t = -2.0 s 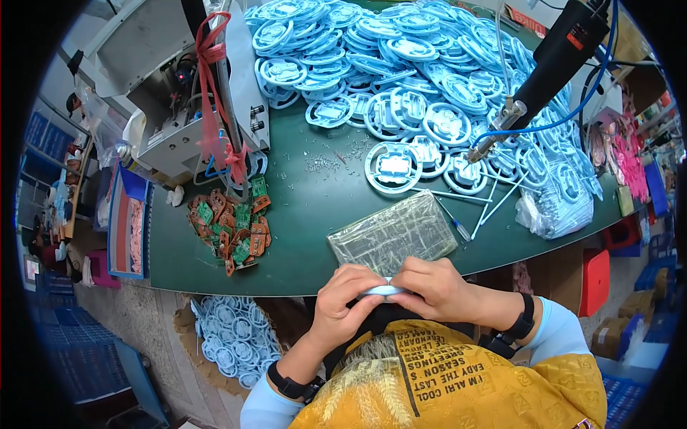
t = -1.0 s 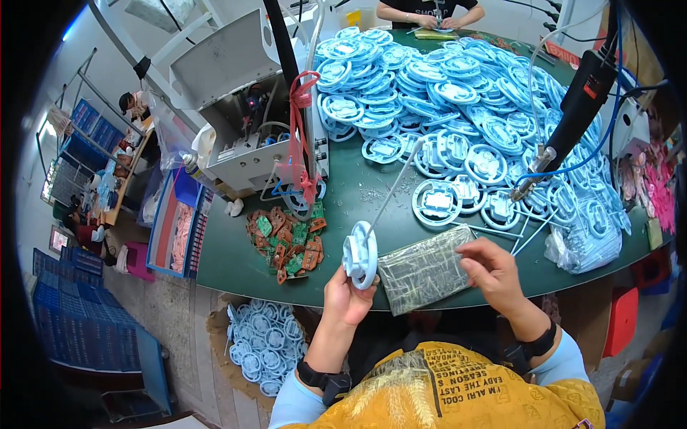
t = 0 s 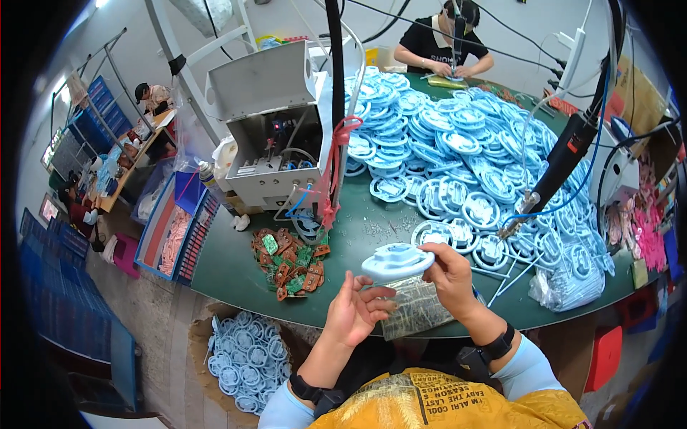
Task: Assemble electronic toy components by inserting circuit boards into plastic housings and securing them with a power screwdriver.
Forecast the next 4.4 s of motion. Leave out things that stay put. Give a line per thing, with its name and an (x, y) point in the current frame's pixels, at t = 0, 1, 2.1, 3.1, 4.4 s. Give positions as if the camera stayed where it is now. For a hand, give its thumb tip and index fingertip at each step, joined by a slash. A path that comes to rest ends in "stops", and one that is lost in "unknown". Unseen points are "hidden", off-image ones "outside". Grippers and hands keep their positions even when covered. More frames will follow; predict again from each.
light blue round housing with rod attached: (397, 262) (239, 375) hidden hidden hidden
light blue round plastic housing: (390, 188) (390, 188) (426, 280) (417, 299) (409, 305)
small brown circuit board: hidden hidden hidden (387, 308) (409, 305)
left hand: (344, 273)/(371, 277) (232, 382)/(241, 379) (317, 293)/(309, 277) (384, 313)/(387, 305) (403, 308)/(410, 300)
right hand: (424, 261)/(419, 249) (406, 297)/(398, 284) (443, 299)/(436, 285) (441, 320)/(437, 306) (434, 325)/(428, 314)

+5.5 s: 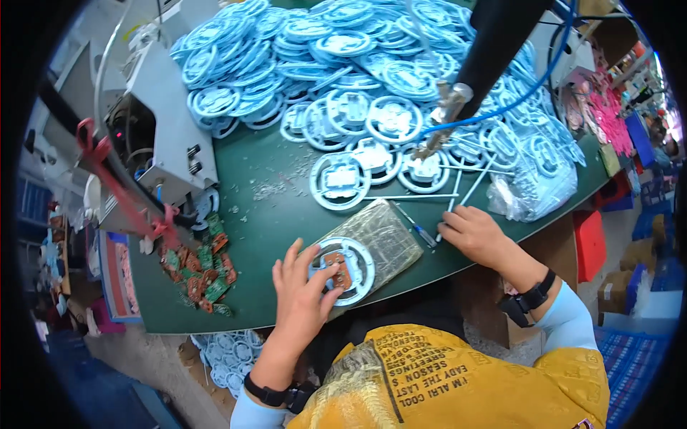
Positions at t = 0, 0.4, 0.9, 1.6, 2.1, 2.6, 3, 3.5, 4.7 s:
bunch of light blue plastic rods: hidden hidden hidden hidden hidden hidden (454, 217) (438, 207) (447, 205)
thin light blue plastic rod: (452, 202) (452, 202) (452, 202) (452, 202) (452, 202) (452, 202) (452, 202) (452, 202) (397, 253)
left hand: (336, 293)/(335, 269) (327, 301)/(325, 275) (328, 300)/(325, 274) (335, 297)/(334, 267) (338, 294)/(334, 269) (340, 292)/(336, 269) (344, 297)/(334, 269) (353, 306)/(329, 269) (355, 298)/(330, 272)
right hand: (452, 238)/(445, 229) (466, 222)/(464, 215) (512, 182)/(509, 179) (518, 161)/(519, 158) (523, 163)/(524, 165) (526, 161)/(526, 162) (467, 218)/(461, 207) (447, 217)/(440, 209) (397, 260)/(395, 252)

